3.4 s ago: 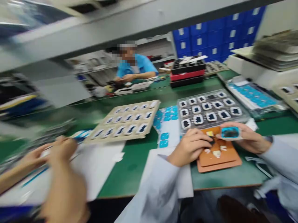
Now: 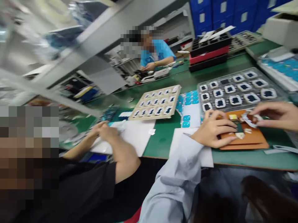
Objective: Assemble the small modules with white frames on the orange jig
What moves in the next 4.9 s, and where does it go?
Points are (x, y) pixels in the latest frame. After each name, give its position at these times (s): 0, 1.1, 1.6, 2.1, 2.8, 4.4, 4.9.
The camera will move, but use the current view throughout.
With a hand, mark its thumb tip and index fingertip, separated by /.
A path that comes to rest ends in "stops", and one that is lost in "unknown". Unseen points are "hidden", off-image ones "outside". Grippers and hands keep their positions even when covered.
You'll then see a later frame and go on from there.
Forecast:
white-framed module: hidden (246, 120) (239, 124) (243, 125) (267, 106) (264, 111) (270, 103)
blue adhesive film piece: (186, 118) (186, 118) (186, 118) (186, 118) hidden hidden (239, 127)
left hand: (238, 139)/(237, 133) (233, 130)/(235, 123) (234, 132)/(231, 121) (235, 135)/(236, 115) (189, 113)/(184, 112) (195, 114)/(203, 113) (232, 123)/(247, 125)

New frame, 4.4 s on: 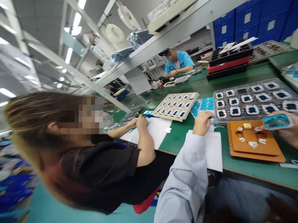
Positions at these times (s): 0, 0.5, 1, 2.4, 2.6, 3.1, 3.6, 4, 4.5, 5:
white-framed module: (277, 121) (278, 116) (245, 86) hidden (241, 90) stops
white-framed module: (230, 93) (230, 93) (230, 93) (233, 92) (267, 111) (265, 130) (267, 132) (261, 132) (249, 133) (252, 134)
left hand: (208, 119)/(215, 119) (243, 131)/(260, 135) (246, 142)/(252, 141) (245, 141)/(248, 140) (245, 140)/(248, 139) (245, 140)/(251, 138) (245, 140)/(249, 139) (245, 139)/(248, 138) (249, 141)/(244, 127) (252, 147)/(255, 124)
right hand: (289, 119)/(269, 119) (293, 115)/(272, 112) (245, 93)/(241, 86) (232, 94)/(231, 90) (261, 108)/(264, 100) (260, 126)/(264, 121) (268, 147)/(273, 134) (267, 142)/(262, 132) (252, 141)/(251, 133) (251, 144)/(253, 126)

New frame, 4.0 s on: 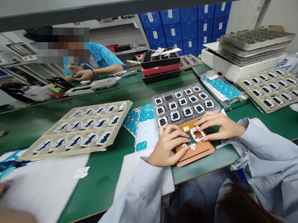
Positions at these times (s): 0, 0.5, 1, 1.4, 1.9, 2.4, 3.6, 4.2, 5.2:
white-framed module: (198, 134) (190, 138) (192, 138) (195, 130) (198, 127) (199, 129) (179, 100) hidden (169, 97)
white-framed module: (159, 101) (159, 101) (159, 101) (159, 101) (159, 101) (159, 101) (159, 101) (157, 101) (196, 133)
blue adhesive film piece: (141, 146) (141, 146) (141, 146) (141, 146) (142, 144) (143, 141) (148, 140) (165, 141) (189, 139)
left hand: (189, 145)/(191, 143) (192, 145)/(186, 132) (195, 150)/(193, 127) (189, 142)/(192, 129) (143, 131)/(147, 132) (151, 143)/(146, 137) (150, 140)/(151, 134) (160, 136)/(172, 135) (184, 148)/(190, 142)
right hand: (203, 142)/(198, 133) (194, 145)/(191, 137) (194, 147)/(192, 130) (199, 138)/(194, 124) (203, 133)/(196, 122) (203, 133)/(196, 123) (178, 106)/(179, 96) (160, 102)/(157, 102) (200, 141)/(201, 138)

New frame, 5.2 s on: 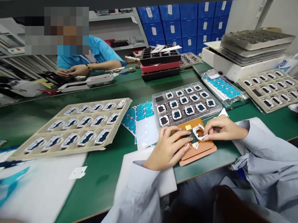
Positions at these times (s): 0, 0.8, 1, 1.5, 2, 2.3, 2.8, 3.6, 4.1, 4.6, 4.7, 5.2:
white-framed module: (199, 132) (199, 132) (193, 136) (192, 138) (199, 125) (204, 116) (209, 114) (208, 112) (164, 96) (161, 99) stops
white-framed module: (162, 108) (162, 108) (162, 108) (162, 108) (162, 108) (162, 108) (162, 108) (162, 108) (162, 108) (162, 108) (162, 110) (184, 96)
glossy white backing sheet: (147, 132) (147, 132) (147, 132) (147, 132) (157, 133) (149, 127) (148, 127) (103, 179) (100, 181) stops
left hand: (186, 147)/(192, 141) (189, 147)/(191, 140) (192, 144)/(187, 131) (191, 147)/(188, 132) (166, 128)/(167, 126) (151, 124)/(148, 121) (147, 133)/(142, 126) (139, 144)/(131, 147) (141, 144)/(133, 147) (140, 144)/(134, 147) (139, 144)/(134, 147) (138, 147)/(133, 147)
right hand: (203, 140)/(204, 137) (205, 141)/(200, 135) (198, 143)/(195, 137) (197, 144)/(195, 137) (203, 129)/(195, 118) (211, 114)/(204, 116) (215, 112)/(207, 116) (211, 112)/(205, 115) (163, 100)/(161, 97) (163, 110)/(160, 107) (162, 112)/(159, 109) (187, 100)/(185, 89)

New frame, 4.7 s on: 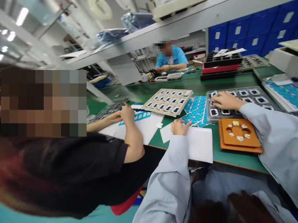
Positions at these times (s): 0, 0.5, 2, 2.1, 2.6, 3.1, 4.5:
white-framed module: (213, 103) (241, 93) (252, 127) (253, 127) (250, 128) (246, 127) (246, 124)
left hand: (190, 122)/(186, 123) (189, 124)/(185, 122) (189, 125)/(185, 123) (189, 125)/(186, 123) (189, 125)/(185, 124) (192, 124)/(190, 122) (234, 137)/(240, 134)
right hand: (213, 104)/(211, 101) (243, 97)/(244, 88) (260, 127)/(252, 125) (259, 128)/(252, 125) (256, 130)/(250, 128) (253, 130)/(249, 128) (251, 132)/(248, 123)

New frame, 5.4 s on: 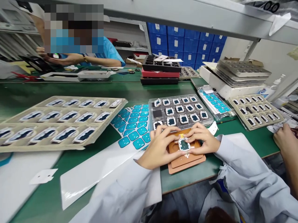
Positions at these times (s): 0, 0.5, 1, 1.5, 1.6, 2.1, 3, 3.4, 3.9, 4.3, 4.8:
white-framed module: (184, 144) (191, 136) (194, 134) (193, 136) (193, 136) (195, 135) (170, 112) (157, 113) stops
white-framed module: (158, 125) (158, 125) (158, 125) (158, 125) (158, 125) (158, 125) (158, 125) (158, 125) (158, 126) (169, 123) (192, 135)
blue adhesive film piece: hidden hidden hidden hidden hidden hidden hidden (132, 126) (179, 151) stops
left hand: (186, 152)/(182, 140) (155, 125)/(155, 128) (150, 134)/(141, 131) (147, 134)/(144, 133) (146, 133)/(143, 132) (149, 137)/(140, 134) (144, 138)/(141, 134) (141, 124)/(143, 123) (175, 152)/(185, 151) (177, 153)/(181, 151) (175, 154)/(182, 150)
right hand: (187, 154)/(188, 144) (193, 145)/(190, 130) (197, 143)/(193, 128) (194, 148)/(193, 130) (195, 147)/(194, 130) (197, 146)/(195, 129) (166, 121)/(163, 110) (154, 109)/(155, 103) (162, 131)/(156, 130) (170, 126)/(169, 120) (199, 136)/(193, 129)

